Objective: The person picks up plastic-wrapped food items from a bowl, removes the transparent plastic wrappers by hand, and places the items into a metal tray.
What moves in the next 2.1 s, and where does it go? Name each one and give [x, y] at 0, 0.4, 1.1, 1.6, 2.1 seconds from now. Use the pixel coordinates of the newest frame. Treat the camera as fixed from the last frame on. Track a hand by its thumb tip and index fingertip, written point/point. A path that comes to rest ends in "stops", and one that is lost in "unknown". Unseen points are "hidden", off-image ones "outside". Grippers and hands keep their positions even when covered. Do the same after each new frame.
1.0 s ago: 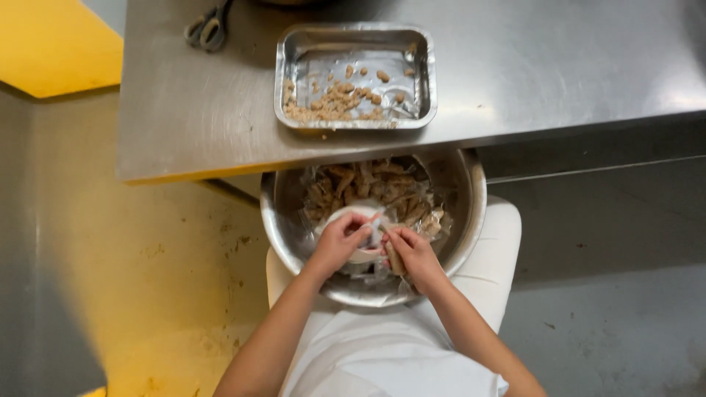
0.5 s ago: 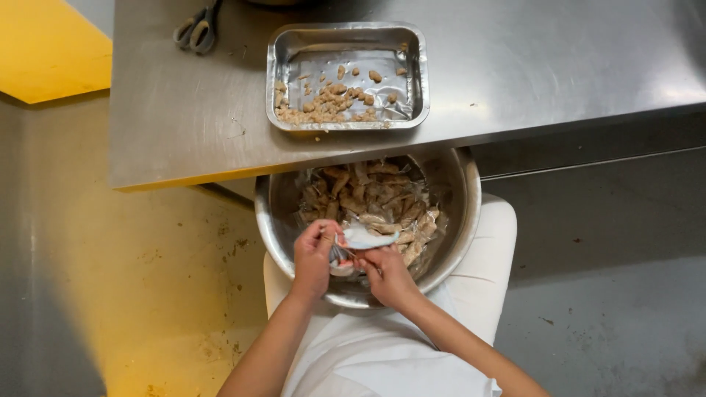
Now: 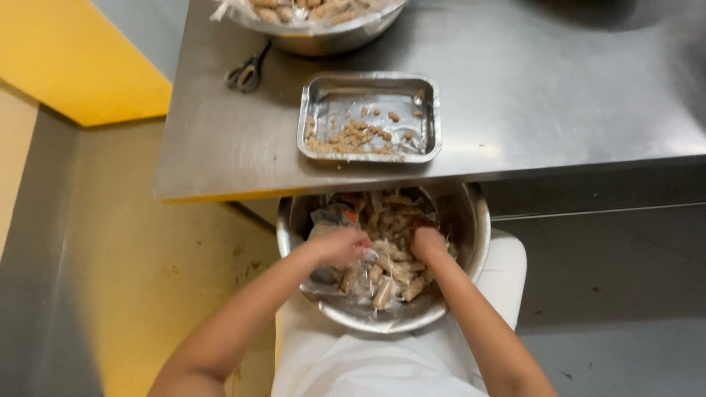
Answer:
plastic-wrapped food stick: hidden [423, 227] [407, 231] [392, 233] [384, 214]
left hand: [366, 252]/[368, 248] [384, 304]/[379, 290] [408, 198]/[420, 214] [389, 207]/[399, 230] [311, 189]/[295, 169]
right hand: [414, 246]/[419, 243] [417, 243]/[420, 239] [412, 229]/[407, 230] [398, 242]/[385, 240] [391, 252]/[388, 258]

